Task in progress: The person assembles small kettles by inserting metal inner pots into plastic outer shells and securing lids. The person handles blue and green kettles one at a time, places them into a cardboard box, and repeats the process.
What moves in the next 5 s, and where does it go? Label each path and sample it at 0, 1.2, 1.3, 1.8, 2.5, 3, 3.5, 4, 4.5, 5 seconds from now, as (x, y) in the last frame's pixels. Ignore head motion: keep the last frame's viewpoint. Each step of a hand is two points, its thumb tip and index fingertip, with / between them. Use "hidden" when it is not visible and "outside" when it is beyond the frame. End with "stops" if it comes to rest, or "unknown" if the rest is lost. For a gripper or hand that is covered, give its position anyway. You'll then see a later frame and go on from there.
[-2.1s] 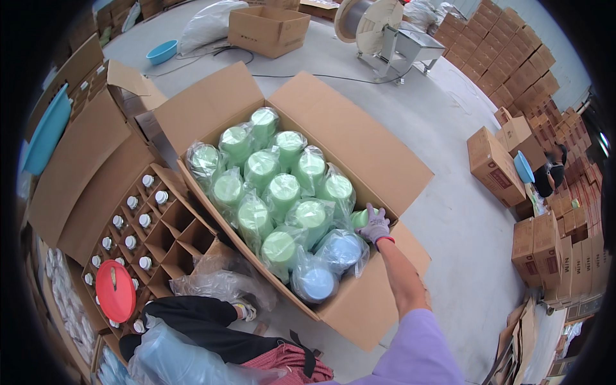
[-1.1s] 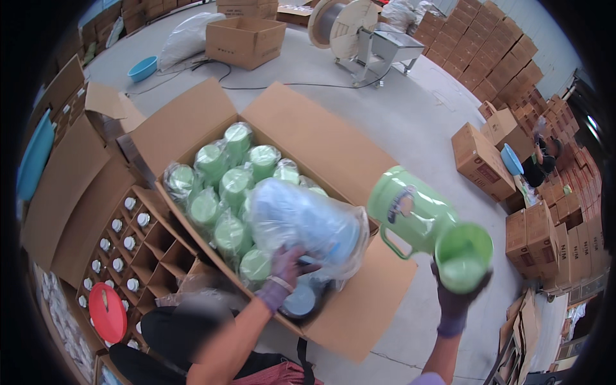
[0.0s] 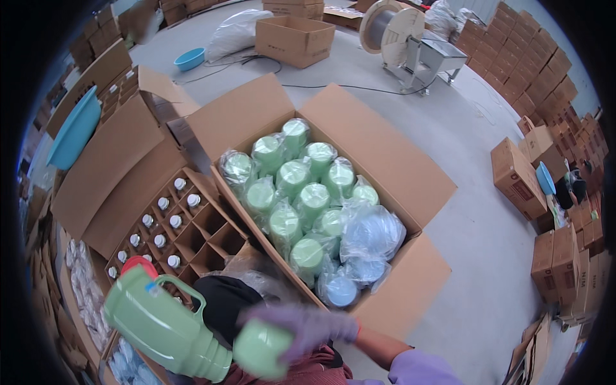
green kettle shell with handle: (164, 325) (239, 363) (242, 364) (225, 343) (235, 339) (235, 355) stops
green cup-shaped kettle lid: (263, 348) hidden hidden (137, 281) stops
round green kettle base with black center: (123, 294) (187, 352) (189, 356) (181, 360) (187, 347) (145, 295) (203, 244) stops
silver inner pot with white cap: (193, 202) (193, 202) (193, 202) (193, 202) (193, 202) (193, 202) (193, 205) (183, 205) (119, 308) (153, 372)
left hand: (154, 331)/(166, 322) (162, 367)/(176, 362) (165, 371)/(171, 353) (163, 376)/(169, 361) (168, 380)/(161, 352) (158, 324)/(137, 305) (170, 318)/(161, 305) (163, 308)/(159, 297) (124, 331)/(106, 301) (174, 376)/(148, 346)
right hand: (278, 361)/(243, 314) (316, 241)/(313, 211) (299, 231)/(292, 199) (139, 301)/(141, 291) (202, 340)/(185, 324) (146, 288)/(144, 284) (201, 218)/(200, 202) (201, 209)/(196, 192) (168, 276)/(164, 264) (226, 340)/(209, 323)

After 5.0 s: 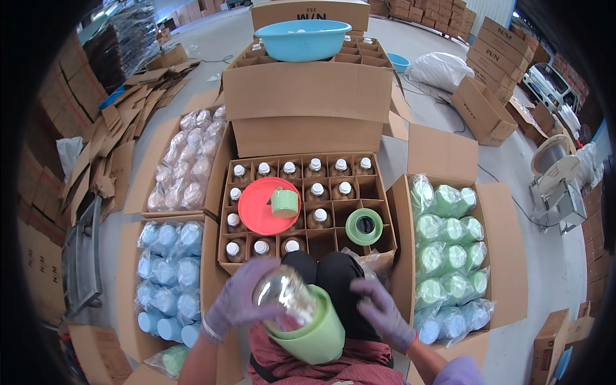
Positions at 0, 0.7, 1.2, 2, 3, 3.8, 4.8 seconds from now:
green kettle shell with handle: (310, 329) (284, 310) (284, 266) (271, 270) (316, 344) stops
silver inner pot with white cap: (285, 299) (303, 296) (304, 254) (285, 260) (329, 332) (318, 347) (318, 353)
left hand: (280, 311)/(275, 267) (290, 316)/(288, 286) (293, 276)/(295, 255) (286, 253)/(293, 242) (333, 343)/(322, 321) (315, 355)/(315, 343) (311, 365)/(332, 355)
right hand: (359, 313)/(353, 290) (301, 334)/(284, 263) (275, 278)/(301, 200) (246, 262)/(240, 198) (344, 325)/(326, 303) (321, 349)/(322, 321) (335, 350)/(323, 320)

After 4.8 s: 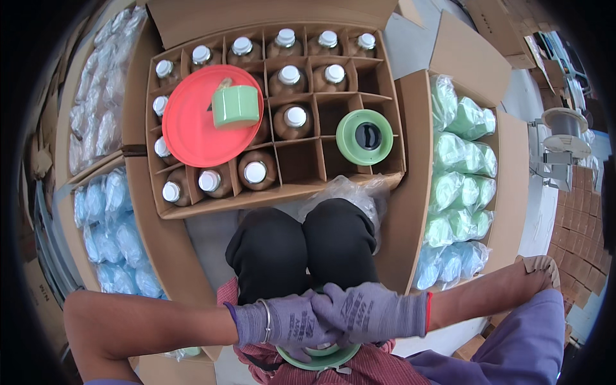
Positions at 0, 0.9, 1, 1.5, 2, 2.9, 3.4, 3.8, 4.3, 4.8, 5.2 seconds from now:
green kettle shell with handle: (318, 355) (266, 304) (227, 263) (298, 307) (321, 313) (321, 313) (320, 318) (325, 321) (321, 318) (340, 309) (328, 325)
round green kettle base with black center: (365, 137) (365, 137) (365, 137) (353, 131) (351, 117) (351, 326) (334, 343) (337, 346) (372, 330) (405, 344) (376, 354)
silver inner pot with white cap: (320, 346) (345, 330) (260, 277) (298, 315) (327, 340) (327, 340) hidden hidden hidden hidden hidden
left hand: (313, 358)/(334, 338) (193, 354)/(210, 320) (150, 316)/(173, 278) (299, 369)/(306, 344) (214, 323)/(207, 274) (340, 366)/(361, 358) (317, 371)/(340, 347) (286, 340)/(297, 302) (306, 337)/(308, 321) (317, 357)/(327, 343) (307, 322)/(317, 312)
right hand: (340, 343)/(320, 302) (388, 219)/(382, 201) (380, 180)/(382, 163) (362, 144)/(357, 120) (351, 133)/(352, 100) (369, 312)/(349, 274) (362, 321)/(337, 303) (359, 330)/(345, 307) (374, 334)/(367, 308) (415, 360)/(399, 286) outside/(352, 334)

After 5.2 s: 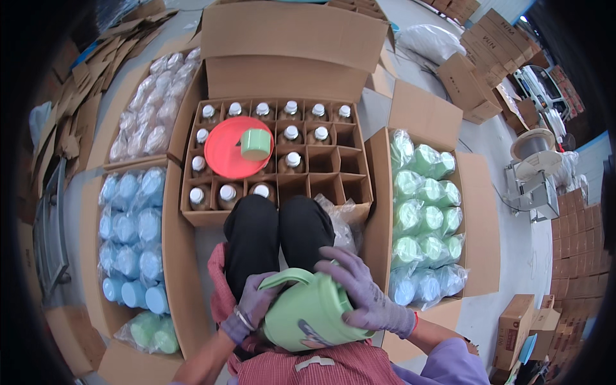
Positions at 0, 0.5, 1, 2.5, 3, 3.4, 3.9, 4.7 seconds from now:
green kettle shell with handle: (306, 312) (319, 299) (311, 331) (298, 307) (271, 312) (254, 320) (285, 303) (286, 304)
round green kettle base with black center: (345, 306) (361, 285) (344, 328) (313, 268) (261, 276) (242, 292) (286, 270) (281, 262)
left hand: (286, 280)/(296, 276) (294, 286)/(298, 275) (287, 290)/(297, 287) (286, 264)/(293, 247) (254, 283)/(235, 275) (241, 290)/(222, 293) (264, 257)/(258, 255) (276, 282)/(291, 260)
right hand: (332, 326)/(318, 262) (364, 278)/(349, 238) (345, 369)/(320, 313) (323, 254)/(317, 229) (276, 265)/(275, 258) (254, 278)/(257, 273) (319, 253)/(309, 255) (291, 243)/(286, 219)

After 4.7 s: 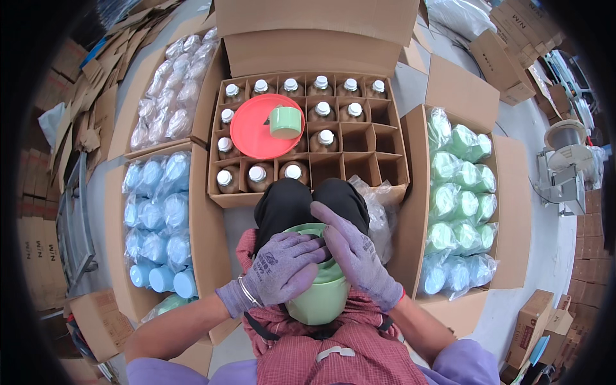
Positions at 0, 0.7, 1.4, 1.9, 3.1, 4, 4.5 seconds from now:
green kettle shell with handle: (317, 292) (313, 302) (322, 302) (354, 287) (342, 299) (348, 323) (347, 317)
round green kettle base with black center: (315, 253) (306, 274) (321, 275) (398, 267) (380, 282) (395, 319) (391, 313)
left hand: (309, 274)/(326, 251) (293, 306)/(292, 275) (303, 295)/(299, 268) (322, 267)/(319, 244) (331, 267)/(341, 274) (320, 285)/(328, 278) (333, 271)/(343, 273)
right hand: (327, 234)/(321, 207) (289, 245)/(265, 225) (303, 282)/(285, 232) (394, 270)/(374, 235) (363, 292)/(358, 244) (396, 353)/(379, 281) (380, 355)/(366, 298)

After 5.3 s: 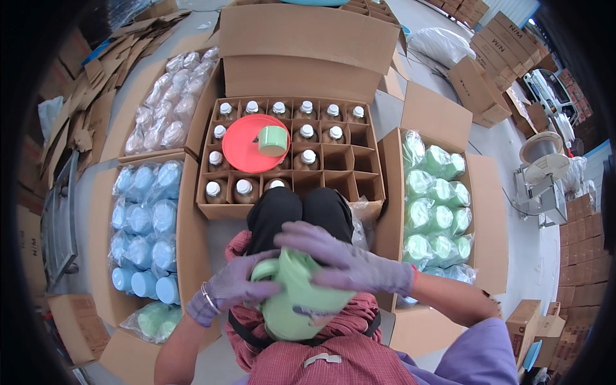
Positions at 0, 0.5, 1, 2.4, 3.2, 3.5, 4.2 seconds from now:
green kettle shell with handle: (300, 300) (280, 306) (219, 213) (304, 283) (314, 275) stops
green cup-shaped kettle lid: (272, 141) (272, 141) (265, 141) (317, 224) stops
round green kettle base with black center: (313, 267) (289, 279) (195, 200) hidden hidden hidden hidden
clear plastic bag: (461, 248) (461, 248) (461, 248) (461, 248) (462, 234) (445, 138) (321, 166)
left hand: (278, 290)/(281, 259) (269, 316)/(256, 276) (205, 238)/(205, 246) (234, 306)/(250, 298) (220, 191)/(220, 178) (311, 164)/(314, 148) (285, 175)/(285, 159)
right hand: (309, 291)/(282, 242) (295, 326)/(267, 275) (268, 161)/(266, 131) (360, 199)/(356, 186) (450, 242)/(446, 235) (475, 120)/(448, 78) (342, 172)/(340, 160)

